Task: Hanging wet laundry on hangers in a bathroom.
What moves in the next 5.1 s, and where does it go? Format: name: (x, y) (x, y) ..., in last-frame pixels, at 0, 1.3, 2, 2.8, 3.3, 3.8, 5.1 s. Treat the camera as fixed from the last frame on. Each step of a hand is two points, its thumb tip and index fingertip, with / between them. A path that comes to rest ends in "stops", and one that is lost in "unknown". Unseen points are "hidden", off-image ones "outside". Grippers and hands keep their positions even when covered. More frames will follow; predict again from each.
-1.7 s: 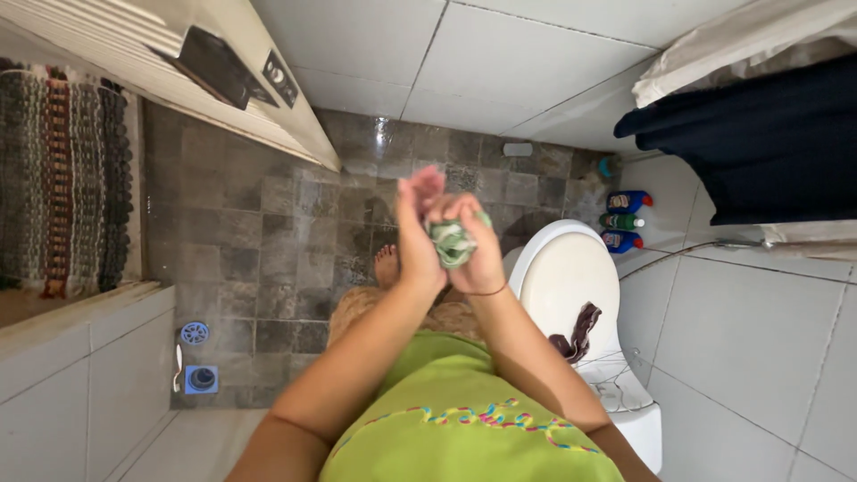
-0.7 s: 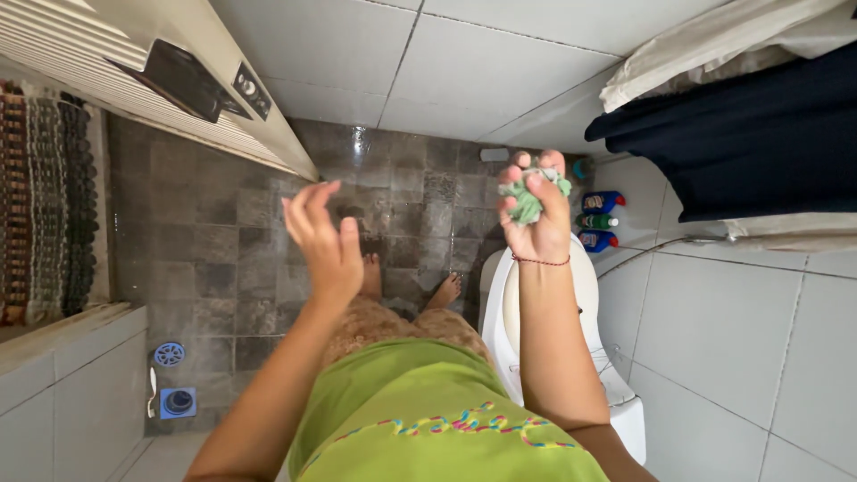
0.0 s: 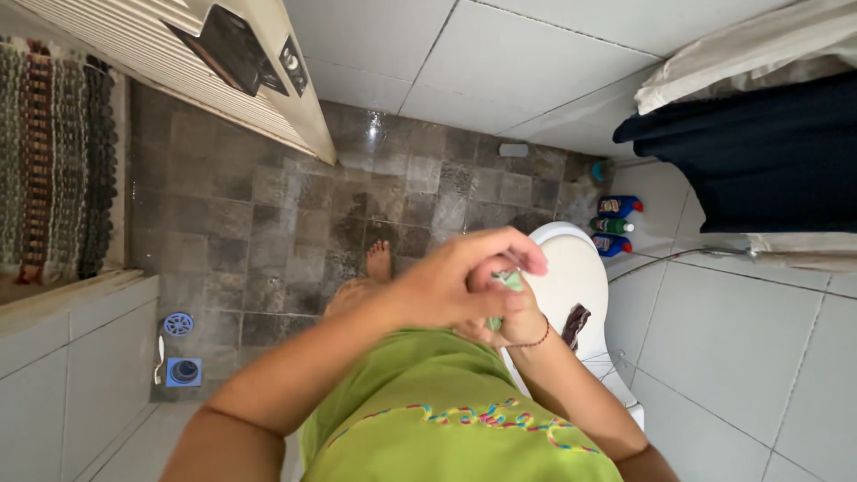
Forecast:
green underwear with white trim: (505, 288) hidden (538, 219) (608, 247) (568, 267) (581, 268) (722, 197)
metal wire hanger: hidden hidden hidden hidden (592, 395) (594, 396) (744, 237)
left hand: (523, 303)/(537, 264) (649, 230)/(591, 227) (535, 150)/(529, 145) (593, 240)/(590, 234) (577, 230)/(573, 236) (592, 246)/(588, 248) (745, 159)/(742, 153)
right hand: (502, 281)/(490, 291) (568, 221)/(539, 235) (596, 175)/(537, 216) (538, 304)/(559, 286) (594, 417)/(591, 420) (591, 404)/(587, 404) (715, 287)/(746, 266)

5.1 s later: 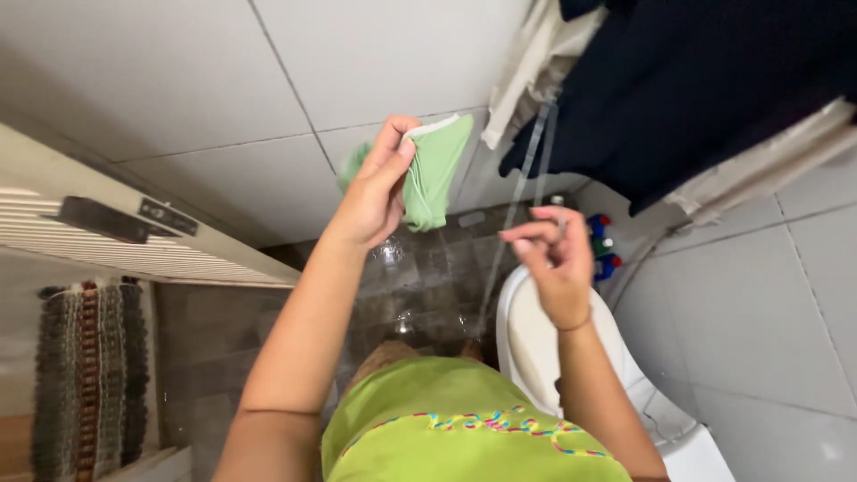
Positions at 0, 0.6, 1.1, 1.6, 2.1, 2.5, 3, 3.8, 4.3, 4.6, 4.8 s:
green underwear with white trim: (428, 171) (360, 213) (315, 262) (352, 207) (373, 226) (392, 213) (407, 220) (393, 241) (398, 207) (387, 215) (395, 232)
metal wire hanger: (525, 194) (396, 217) (417, 206) (370, 256) (384, 234) (413, 251) (459, 265) (450, 278) (456, 272) (464, 279) (468, 284)
left hand: (412, 142)/(419, 139) (324, 186)/(326, 181) (350, 228)/(351, 183) (334, 228)/(336, 167) (344, 222)/(318, 189) (327, 212)/(360, 216) (319, 236)/(338, 236) (334, 255)/(355, 221) (308, 226)/(310, 190) (296, 223)/(275, 190) (301, 227)/(294, 228)
right hand: (524, 242)/(538, 215) (428, 210)/(444, 173) (429, 197)/(433, 187) (381, 221)/(401, 203) (421, 188)/(438, 194) (467, 178)/(479, 196) (523, 179)/(533, 191) (517, 191)/(512, 199) (499, 196)/(502, 217) (502, 201)/(505, 223) (495, 208)/(500, 227)

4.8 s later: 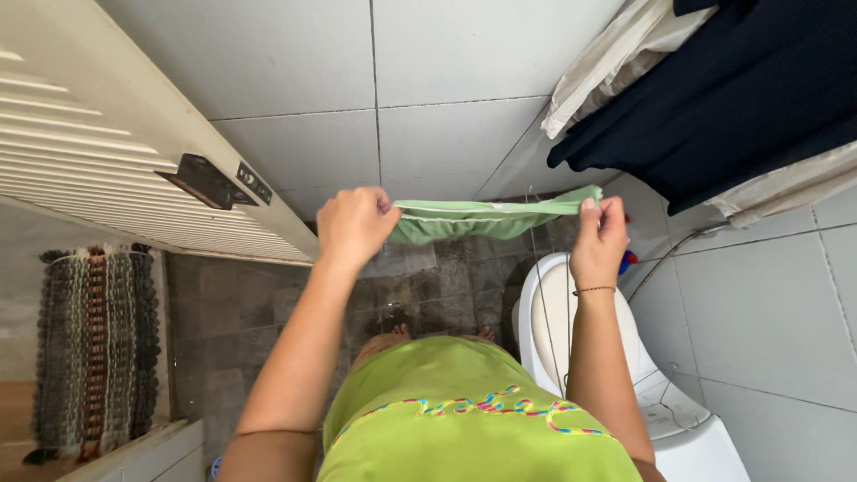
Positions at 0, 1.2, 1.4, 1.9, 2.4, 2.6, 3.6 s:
green underwear with white trim: (489, 218) (467, 146) (451, 160) (455, 193) (479, 217) (500, 246) (468, 239)
metal wire hanger: (552, 274) (759, 103) (541, 82) (486, 200) (494, 213) (517, 209) (503, 204)
left hand: (395, 207)/(385, 208) (461, 62)/(488, 79) (428, 46)/(452, 61) (359, 109)/(362, 113) (375, 148)/(377, 152) (364, 139)/(392, 150) (352, 107)/(360, 114)
right hand: (591, 201)/(593, 220) (814, 246)/(753, 261) (722, 225)/(695, 233) (574, 209)/(614, 229) (558, 210)/(598, 225) (637, 166)/(680, 193) (617, 152)/(659, 171)

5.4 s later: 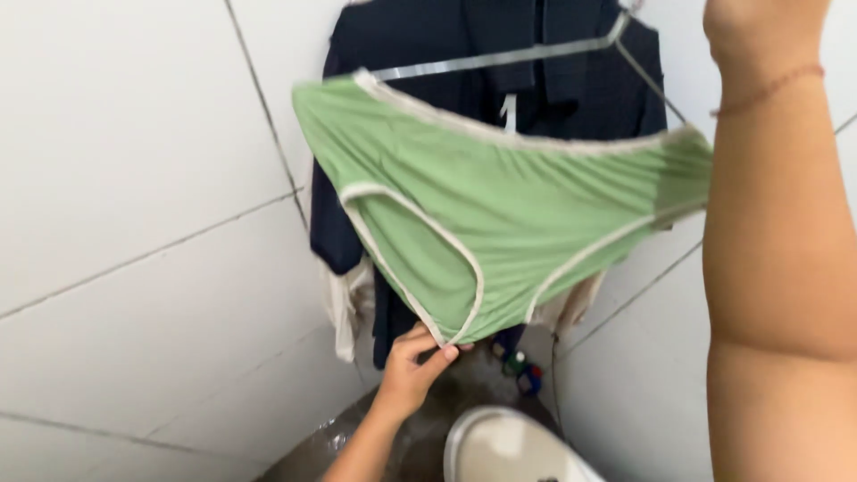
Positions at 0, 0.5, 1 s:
green underwear with white trim: (495, 201) (514, 146) (532, 90)
left hand: (455, 349)/(459, 338) (500, 182)/(506, 166) (458, 17)/outside

